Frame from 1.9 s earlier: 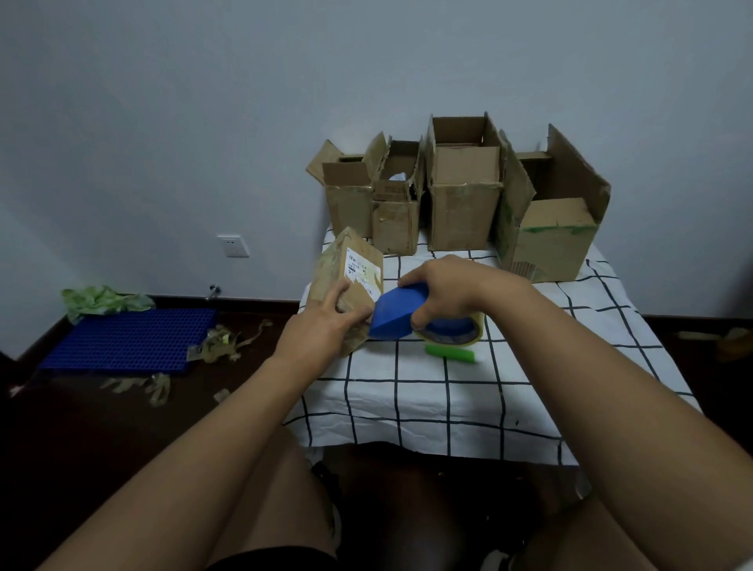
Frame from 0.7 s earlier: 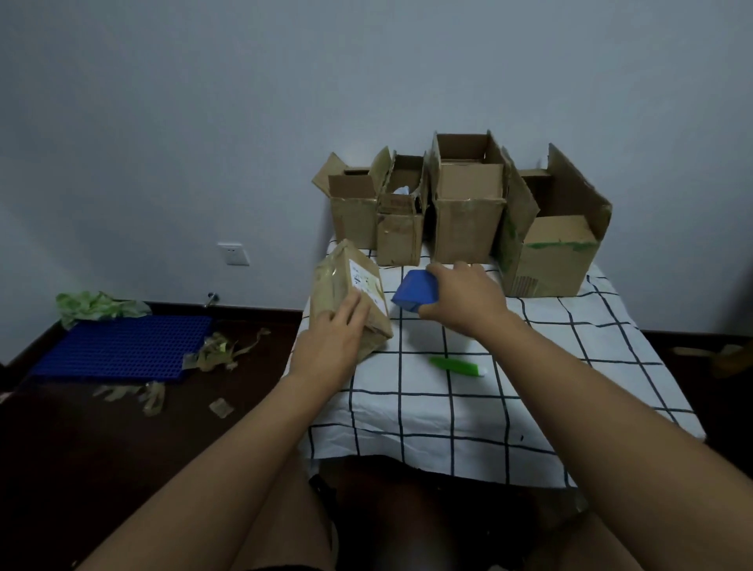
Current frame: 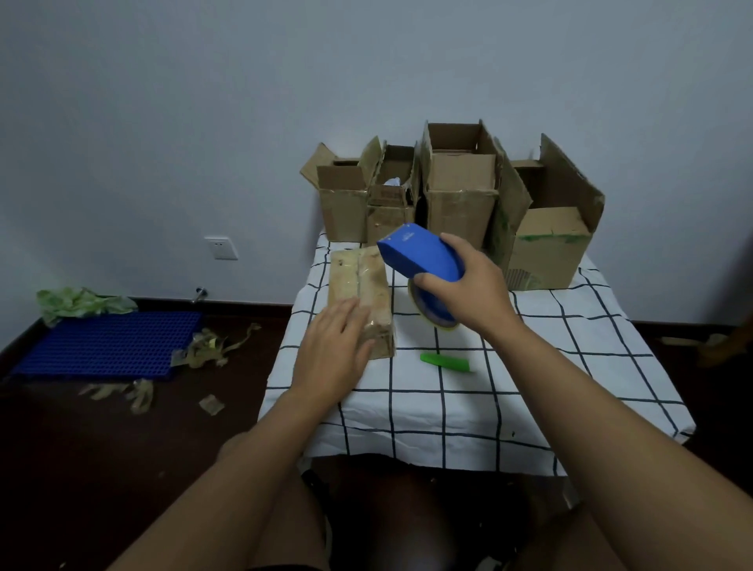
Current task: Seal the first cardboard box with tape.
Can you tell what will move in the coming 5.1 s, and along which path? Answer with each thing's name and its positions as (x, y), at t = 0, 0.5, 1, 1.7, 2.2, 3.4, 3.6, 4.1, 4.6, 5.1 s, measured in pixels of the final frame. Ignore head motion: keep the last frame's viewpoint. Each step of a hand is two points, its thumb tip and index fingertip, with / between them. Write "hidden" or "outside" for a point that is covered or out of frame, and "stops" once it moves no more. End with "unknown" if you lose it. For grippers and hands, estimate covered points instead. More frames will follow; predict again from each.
blue tape dispenser: (426, 267) (363, 257) (365, 263) (373, 260) (374, 259) (394, 245) (393, 249) (376, 258) stops
left hand: (369, 341)/(364, 307) (333, 326)/(339, 321) (337, 331)/(337, 325) (334, 328)/(339, 321) (338, 331)/(336, 324) (334, 341)/(347, 325) (345, 347)/(351, 329) (379, 337)/(361, 339) (372, 332)/(361, 335) (380, 365)/(359, 337)
right hand: (417, 276)/(440, 235) (359, 264)/(376, 222) (363, 271)/(377, 228) (369, 269)/(384, 228) (370, 267)/(385, 227) (390, 253)/(409, 215) (389, 260)/(407, 220) (373, 265)/(393, 228) stops

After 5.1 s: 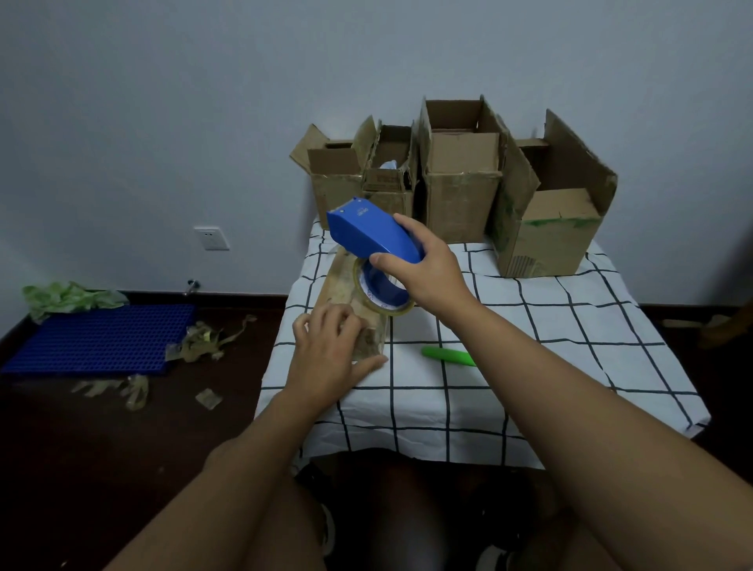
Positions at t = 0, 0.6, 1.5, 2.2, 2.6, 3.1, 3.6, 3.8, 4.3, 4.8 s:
blue tape dispenser: (375, 248) (373, 247) (372, 248) (371, 249) (372, 248) (372, 249) (395, 221) (412, 213) stops
small narrow cardboard box with white label: (353, 307) (353, 306) (354, 306) (352, 306) (353, 306) (353, 305) (356, 297) (349, 285) (326, 250) (333, 252)
left hand: (380, 362)/(357, 332) (366, 336)/(356, 331) (345, 334)/(340, 320) (315, 329)/(317, 319) (321, 333)/(315, 327) (328, 330)/(316, 327) (374, 342)/(372, 297) (356, 334)/(356, 301) (339, 269)/(337, 243) (348, 284)/(338, 256)
right hand: (372, 255)/(391, 217) (370, 257)/(390, 217) (370, 258)/(389, 218) (368, 257)/(386, 217) (369, 257)/(386, 218) (368, 255)/(387, 215) (388, 225)/(412, 188) (409, 219)/(432, 180) (400, 216)/(422, 182) (403, 220)/(427, 181)

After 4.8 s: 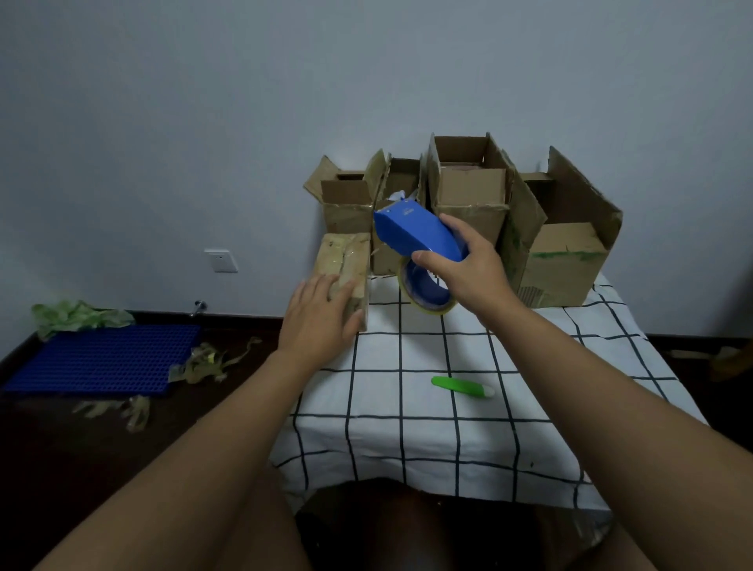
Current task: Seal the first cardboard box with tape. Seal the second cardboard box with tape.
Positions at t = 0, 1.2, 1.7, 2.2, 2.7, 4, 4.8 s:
blue tape dispenser: (420, 248) (354, 43) (378, 68) (374, 111) (346, 135) (386, 54) (585, 2)
medium cardboard box with white contents: (349, 201) (349, 201) (349, 201) (349, 201) (356, 203) (325, 160) (409, 189)
left hand: (360, 311)/(351, 283) (273, 73)/(279, 42) (310, 86)/(319, 61) (319, 142)/(340, 125) (304, 174)/(331, 168) (309, 77)/(313, 96) (425, 86)/(432, 96)
right hand: (416, 252)/(439, 214) (339, 38)/(394, 25) (360, 74)/(415, 60) (351, 114)/(404, 110) (325, 136)/(373, 135) (364, 56)/(428, 47) (567, 5)/outside

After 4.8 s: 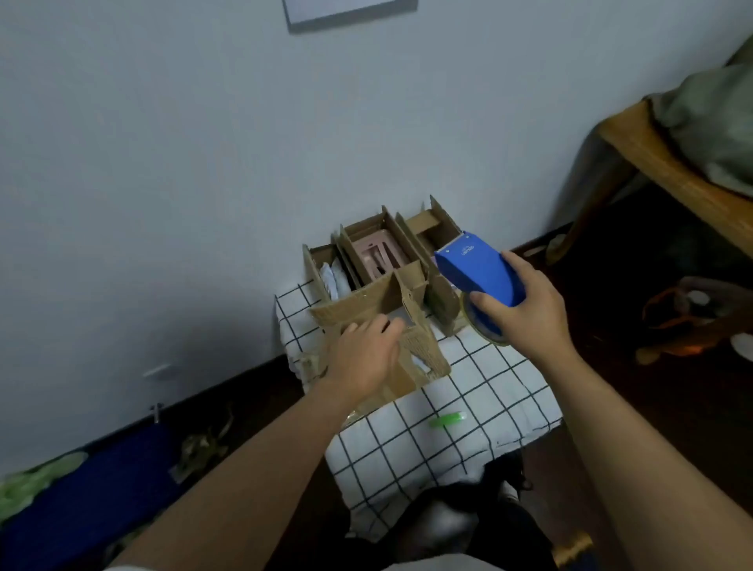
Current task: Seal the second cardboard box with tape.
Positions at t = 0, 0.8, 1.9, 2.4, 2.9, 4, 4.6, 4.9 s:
blue tape dispenser: (480, 279) (498, 294) (538, 378) (534, 363) (515, 357) (471, 328) (516, 341) (523, 341)
medium cardboard box with white contents: (379, 347) (434, 355) (467, 411) (470, 409) (469, 408) (458, 401) (470, 407) (454, 398)
left hand: (394, 336)/(396, 333) (457, 380)/(464, 362) (522, 426)/(478, 419) (515, 416)/(474, 401) (506, 419)/(480, 393) (486, 414)/(470, 393) (484, 387)/(475, 376) (472, 383)/(464, 372)
right hand: (474, 294)/(502, 252) (502, 306)/(506, 268) (543, 391)/(547, 349) (541, 377)/(540, 334) (519, 367)/(522, 330) (473, 341)/(474, 301) (522, 355)/(526, 315) (529, 355)/(533, 315)

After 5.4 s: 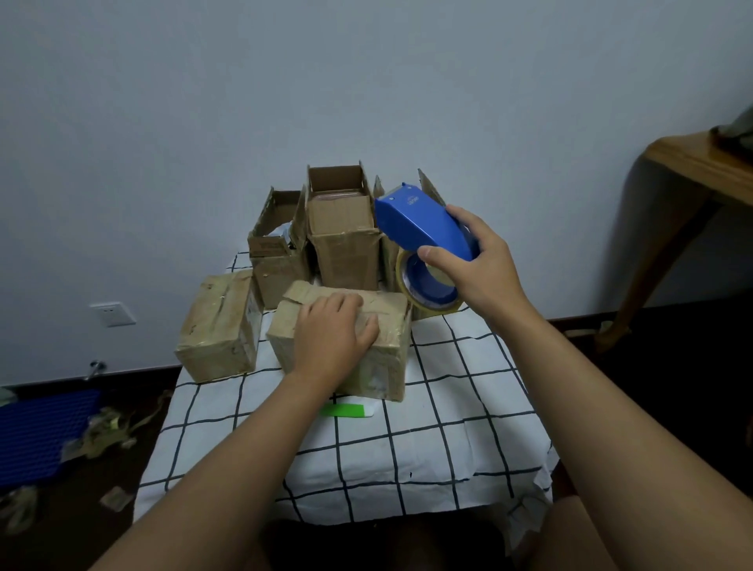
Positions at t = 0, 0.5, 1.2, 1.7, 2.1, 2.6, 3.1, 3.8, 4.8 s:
blue tape dispenser: (424, 238) (377, 261) (390, 252) (383, 276) (383, 281) (381, 283) (374, 281) (382, 282) (414, 299)
medium cardboard box with white contents: (342, 339) (341, 339) (374, 358) (384, 368) (377, 368) stops
left hand: (370, 315)/(359, 310) (351, 355)/(338, 302) (380, 362)/(351, 310) (386, 381)/(350, 330) (331, 324)/(343, 318) (333, 278)/(340, 285) (315, 284)/(321, 289) (317, 293)/(322, 296) (320, 291)/(319, 311)
right hand: (422, 248)/(444, 205) (376, 270)/(392, 229) (390, 263)/(403, 209) (385, 289)/(392, 237) (386, 292)/(388, 245) (386, 295)/(386, 246) (381, 285)/(369, 241) (382, 287)/(367, 246) (409, 300)/(390, 278)

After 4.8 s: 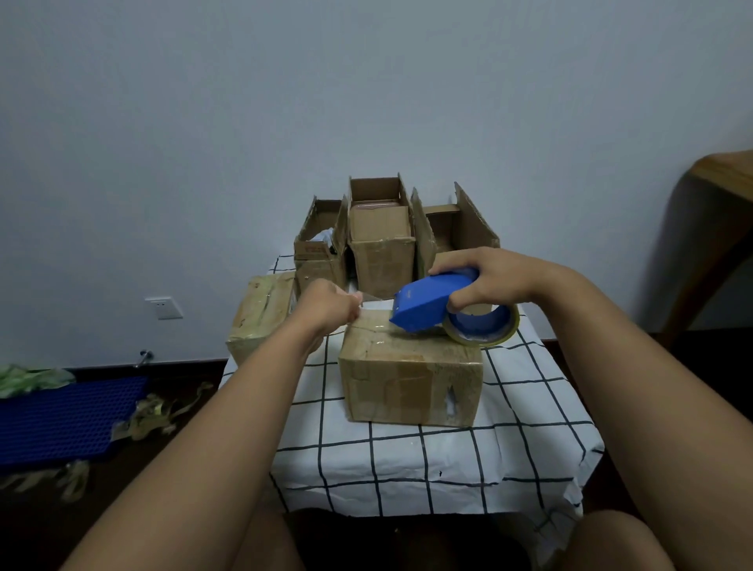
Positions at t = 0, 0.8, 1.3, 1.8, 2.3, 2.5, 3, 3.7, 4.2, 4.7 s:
blue tape dispenser: (451, 304) (436, 310) (434, 312) (432, 313) (434, 314) (436, 314) (442, 311) (463, 317) (460, 317) (461, 305)
left hand: (361, 292)/(359, 311) (337, 315)/(337, 322) (344, 332)/(348, 341) (347, 337)/(353, 332) (391, 348)/(349, 303) (419, 376)/(375, 295) (409, 367)/(376, 305) (412, 361)/(396, 312) (440, 376)/(412, 311) (441, 363)/(413, 314)
right hand: (446, 304)/(428, 283) (421, 313)/(408, 280) (419, 316)/(405, 283) (415, 314)/(405, 281) (418, 314)/(409, 281) (419, 316)/(410, 282) (428, 313)/(416, 280) (445, 316)/(432, 285) (443, 316)/(431, 283) (471, 307)/(459, 278)

